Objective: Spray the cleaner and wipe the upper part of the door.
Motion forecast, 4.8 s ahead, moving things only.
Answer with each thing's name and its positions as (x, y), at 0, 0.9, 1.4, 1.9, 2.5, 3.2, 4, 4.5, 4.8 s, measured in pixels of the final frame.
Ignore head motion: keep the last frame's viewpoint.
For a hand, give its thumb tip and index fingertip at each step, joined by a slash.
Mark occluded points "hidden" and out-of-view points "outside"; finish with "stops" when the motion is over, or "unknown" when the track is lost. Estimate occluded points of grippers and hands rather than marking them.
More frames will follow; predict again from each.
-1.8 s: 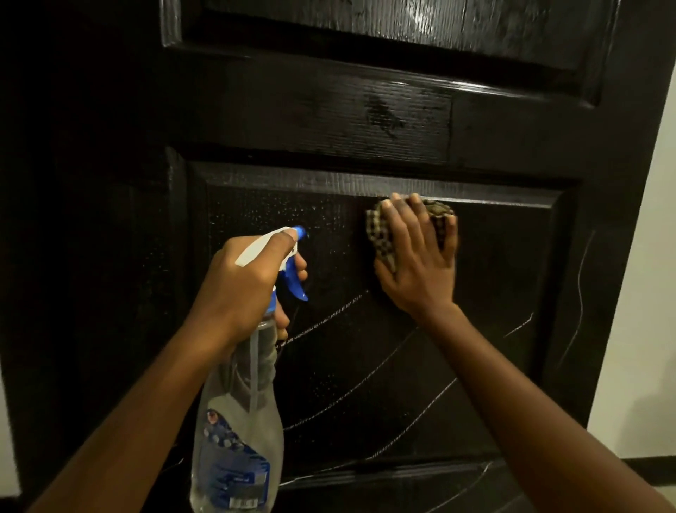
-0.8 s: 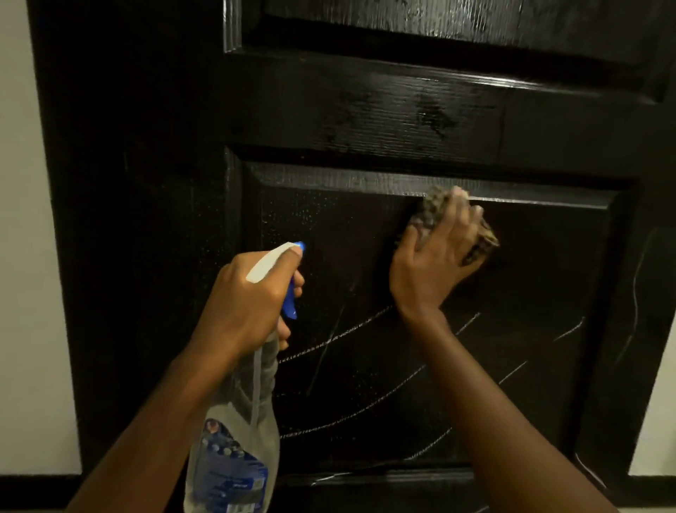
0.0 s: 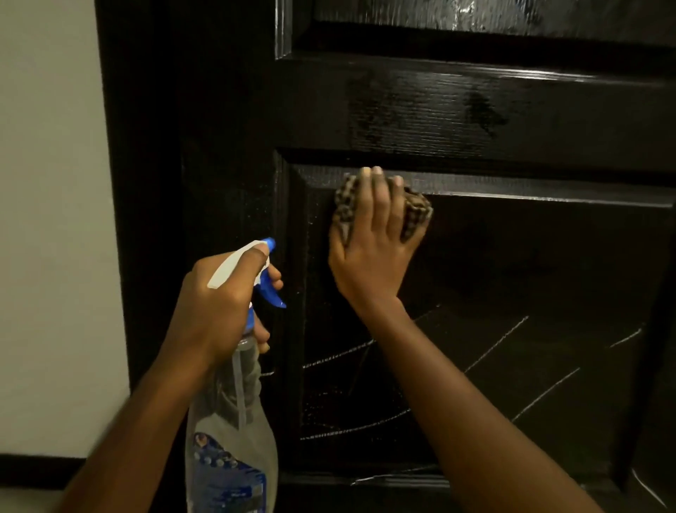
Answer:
clear spray bottle with blue and white trigger: (235, 404) (245, 424) (346, 420) (505, 428) (524, 476) (477, 474) (482, 481) (400, 501) outside
checkered cloth: (380, 209) (334, 293) (447, 283) (663, 274) (657, 336) (642, 349) (587, 347) (468, 361) (560, 361)
left hand: (258, 245)/(279, 279) (270, 268)/(287, 297) (374, 274)/(383, 309) (541, 301)/(547, 336) (579, 361)/(570, 394) (512, 352)/(518, 385) (515, 359)/(516, 392) (424, 360)/(432, 392) (409, 365)/(419, 397)
right hand: (335, 225)/(368, 174) (324, 323)/(304, 284) (429, 309)/(424, 265) (633, 289)/(661, 243) (629, 348)/(636, 307) (607, 345)/(658, 321) (551, 358)/(583, 318) (437, 379)/(451, 336) (523, 364)/(566, 333)

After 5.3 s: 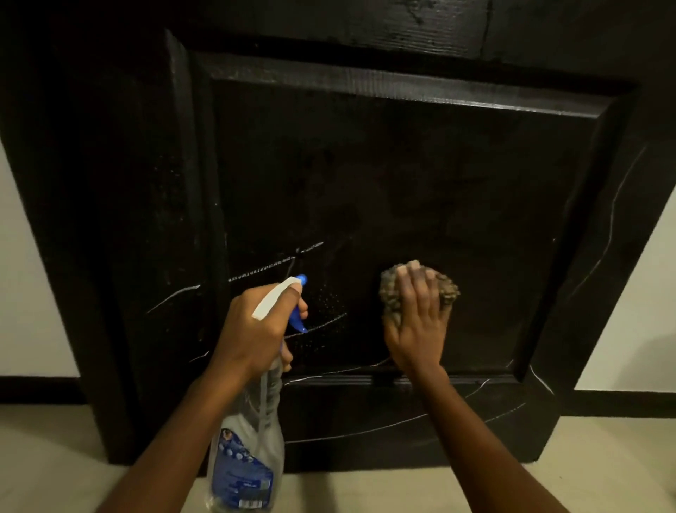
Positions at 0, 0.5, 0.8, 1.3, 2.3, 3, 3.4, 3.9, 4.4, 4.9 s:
clear spray bottle with blue and white trigger: (255, 413) (210, 410) (186, 398) (178, 392) (139, 418) (147, 427) (165, 426) (199, 425) (237, 416) (336, 421)
checkered cloth: (417, 289) (354, 225) (310, 308) (298, 290) (268, 316) (256, 357) (269, 286) (349, 232) (361, 300) (513, 267)
left hand: (296, 280)/(306, 312) (245, 279)/(256, 313) (217, 270)/(233, 299) (213, 268)/(229, 297) (168, 292)/(185, 313) (168, 304)/(183, 317) (188, 303)/(203, 320) (225, 309)/(237, 325) (269, 305)/(280, 324) (389, 321)/(387, 345)
right hand: (388, 307)/(407, 266) (319, 238)/(353, 195) (293, 330)/(287, 291) (278, 314)/(275, 270) (261, 340)/(240, 304) (261, 384)/(228, 361) (255, 317)/(240, 279) (321, 255)/(327, 213) (344, 322)/(334, 288) (483, 278)/(506, 242)

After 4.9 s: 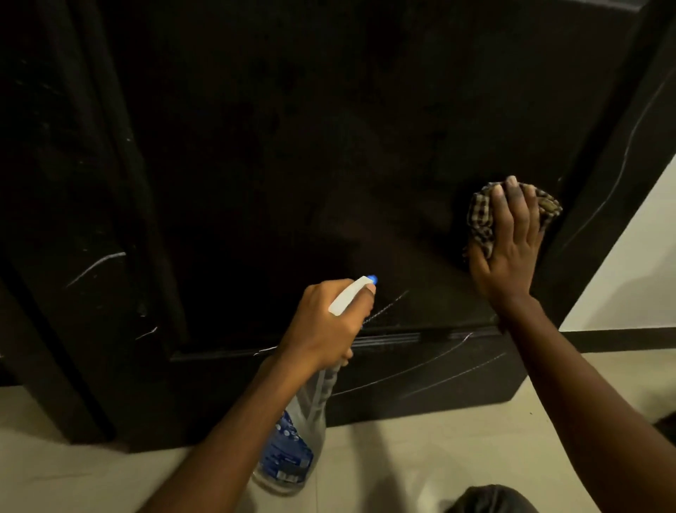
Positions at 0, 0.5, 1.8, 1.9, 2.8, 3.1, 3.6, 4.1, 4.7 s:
clear spray bottle with blue and white trigger: (309, 400) (383, 403) (311, 429) (300, 429) (260, 418) (317, 403) (255, 411) (109, 393) outside
checkered cloth: (510, 214) (534, 256) (476, 298) (462, 300) (367, 320) (502, 313) (388, 269) (251, 192) outside
left hand: (369, 283)/(367, 311) (447, 305)/(437, 332) (367, 323)/(363, 353) (352, 322)/(349, 350) (297, 305)/(303, 323) (356, 300)/(359, 322) (283, 289)/(296, 314) (139, 230)/(169, 271) outside
right hand: (474, 228)/(505, 185) (509, 268)/(528, 229) (449, 300)/(491, 281) (434, 294)/(478, 282) (335, 333)/(357, 297) (480, 307)/(520, 297) (348, 277)/(381, 243) (233, 225)/(220, 165) (107, 43)/outside

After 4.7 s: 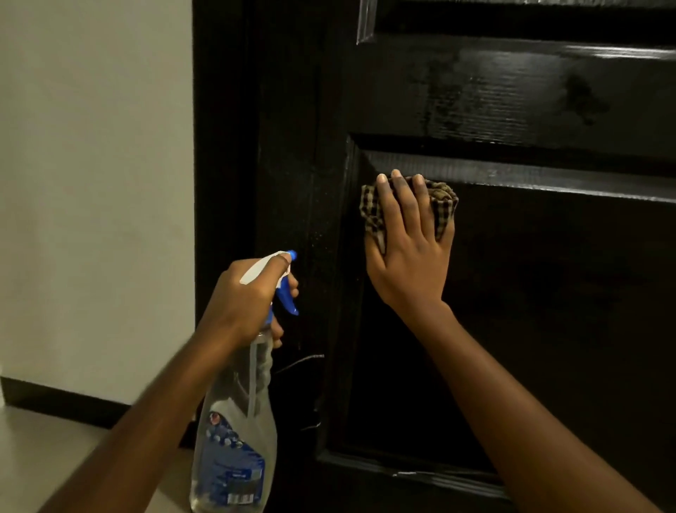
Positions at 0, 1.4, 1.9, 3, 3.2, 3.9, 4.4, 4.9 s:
clear spray bottle with blue and white trigger: (243, 391) (170, 383) (206, 412) (202, 478) (196, 478) (179, 497) (201, 496) (217, 499)
checkered cloth: (408, 206) (288, 263) (332, 221) (289, 371) (297, 361) (279, 357) (300, 428) (319, 372)
left hand: (283, 251)/(296, 287) (200, 236)/(221, 274) (242, 262)/(259, 298) (228, 348)/(240, 373) (225, 351)/(236, 372) (206, 370)/(218, 387) (228, 374)/(240, 392) (242, 379)/(253, 394)
right hand: (371, 228)/(389, 179) (291, 297)/(262, 267) (319, 256)/(305, 209) (285, 411)/(258, 378) (289, 392)/(266, 357) (275, 388)/(250, 357) (302, 457)/(270, 430) (305, 401)/(294, 361)

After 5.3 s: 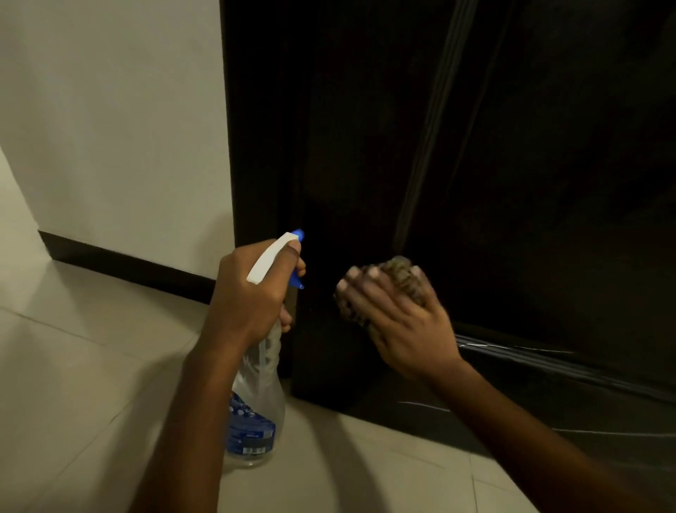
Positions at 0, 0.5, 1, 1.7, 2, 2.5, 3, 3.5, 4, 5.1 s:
clear spray bottle with blue and white trigger: (261, 367) (222, 420) (209, 391) (232, 392) (256, 399) (288, 408) (309, 414) (334, 421) (364, 424) (383, 436)
checkered cloth: (381, 289) (397, 225) (317, 370) (338, 391) (400, 326) (417, 344) (420, 377) (440, 345) (609, 387) (529, 379)
left hand: (290, 240)/(302, 265) (283, 303)/(283, 330) (237, 271)/(254, 290) (267, 279)/(279, 298) (296, 289)/(307, 313) (334, 307)/(341, 332) (356, 313)/(360, 336) (383, 324)/(388, 345) (418, 327)/(420, 348) (425, 338)/(431, 360)
right hand: (372, 315)/(351, 276) (358, 248)/(373, 196) (326, 392)/(293, 371) (346, 411)/(316, 392) (376, 351)/(372, 315) (404, 368)/(392, 335) (420, 404)/(390, 379) (426, 368)/(417, 331) (568, 402)/(609, 359) (494, 396)/(517, 351)

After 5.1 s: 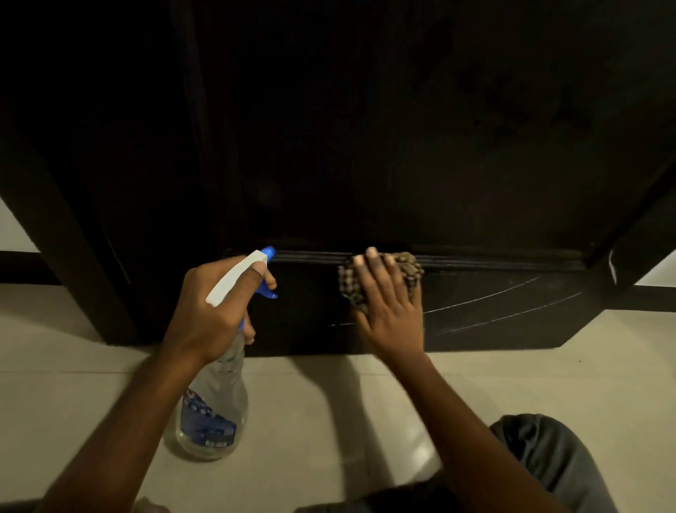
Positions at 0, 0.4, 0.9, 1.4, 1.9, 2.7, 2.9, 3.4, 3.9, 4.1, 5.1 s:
clear spray bottle with blue and white trigger: (220, 370) (281, 363) (354, 351) (436, 373) (558, 288) outside outside outside outside outside (645, 114)
checkered cloth: (380, 277) (476, 273) (541, 276) (627, 303) outside outside outside outside outside outside outside
left hand: (254, 260)/(272, 282) (328, 256)/(336, 280) (411, 233)/(414, 264) (534, 237)/(523, 282) outside outside outside outside outside outside outside
right hand: (356, 301)/(365, 255) (447, 284)/(491, 253) (520, 282)/(552, 259) (664, 294)/(641, 275) outside outside outside outside outside outside outside

